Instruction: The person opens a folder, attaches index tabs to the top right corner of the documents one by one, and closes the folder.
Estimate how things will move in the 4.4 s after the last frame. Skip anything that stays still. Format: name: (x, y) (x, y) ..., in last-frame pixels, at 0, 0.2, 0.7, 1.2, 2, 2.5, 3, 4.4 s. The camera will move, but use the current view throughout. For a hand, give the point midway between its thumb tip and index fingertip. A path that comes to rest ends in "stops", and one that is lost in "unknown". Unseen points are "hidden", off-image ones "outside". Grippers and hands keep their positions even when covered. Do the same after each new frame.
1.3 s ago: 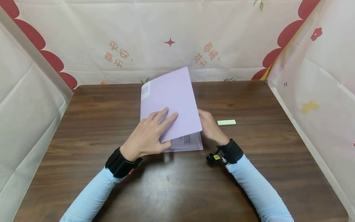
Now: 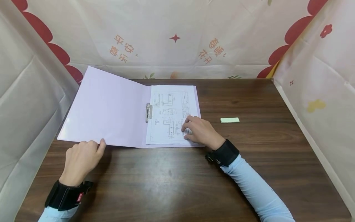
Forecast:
left hand: (103, 149) (103, 151) (109, 146) (129, 133) (176, 113) (174, 111) (179, 117) (230, 133)
right hand: (189, 135) (189, 135) (189, 135) (189, 135) (231, 115) (234, 121) (236, 119) (244, 120)

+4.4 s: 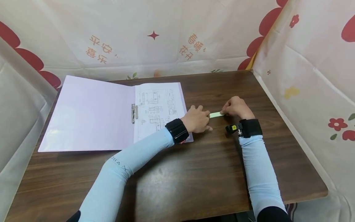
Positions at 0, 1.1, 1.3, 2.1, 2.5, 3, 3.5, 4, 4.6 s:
pale green index tab: (218, 114) (211, 97) (194, 90) (175, 84) (173, 83) (174, 83) (174, 84) (175, 84) (178, 84)
left hand: (215, 125) (186, 123) (177, 124) (175, 127) stops
right hand: (228, 112) (213, 96) (198, 90) (179, 82) (176, 81) (179, 84) (180, 82) (182, 82) (185, 79)

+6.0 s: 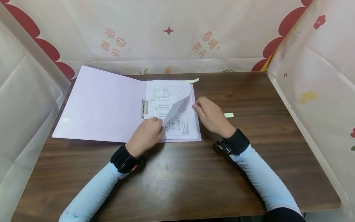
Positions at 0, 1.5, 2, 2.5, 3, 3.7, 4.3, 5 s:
white technical drawing sheet: (166, 105) (126, 104) stops
pale green index tab: (193, 81) (118, 73) stops
pale green index tab: hidden hidden hidden hidden hidden (225, 115) (225, 115) (242, 113)
left hand: (165, 128) (172, 124) (173, 122) (174, 123) (206, 124) (225, 126) stops

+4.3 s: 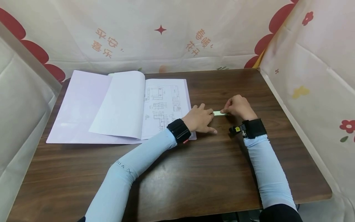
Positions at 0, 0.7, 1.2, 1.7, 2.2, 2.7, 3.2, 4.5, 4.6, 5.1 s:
pale green index tab: (220, 113) (236, 110) (235, 98) (199, 88) (183, 81) (182, 81) (181, 81) (187, 81) stops
left hand: (221, 124) (221, 122) (211, 118) (185, 126) stops
right hand: (229, 111) (240, 107) (237, 99) (201, 88) (186, 80) (185, 79) (185, 79) (190, 82) (190, 94) (188, 127)

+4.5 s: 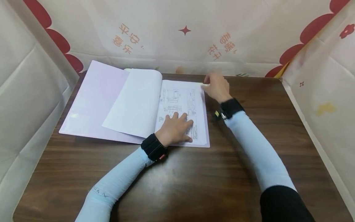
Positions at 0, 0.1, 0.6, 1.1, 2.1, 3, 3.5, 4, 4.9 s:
white technical drawing sheet: (182, 110) (182, 110) (182, 110) (183, 107) (140, 105) (136, 105) stops
pale green index tab: (205, 85) (205, 85) (205, 85) (205, 85) (120, 65) (122, 72) stops
left hand: (198, 132) (198, 132) (197, 131) (187, 133) (130, 135) (174, 127) (182, 127) (183, 126) (224, 131)
right hand: (209, 86) (208, 99) (203, 133) (204, 122) (205, 135) (204, 129) (241, 116) (241, 123) (247, 118)

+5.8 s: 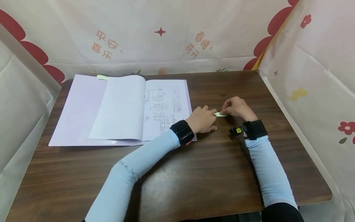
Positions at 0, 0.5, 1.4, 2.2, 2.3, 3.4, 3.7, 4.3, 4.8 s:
pale green index tab: (220, 114) (222, 114) (232, 101) (192, 84) (189, 82) (181, 83) stops
left hand: (220, 126) (219, 128) (218, 121) (181, 127) (181, 128) stops
right hand: (228, 112) (233, 111) (232, 103) (193, 86) (191, 84) (186, 82) (190, 78) (192, 77) (192, 74)

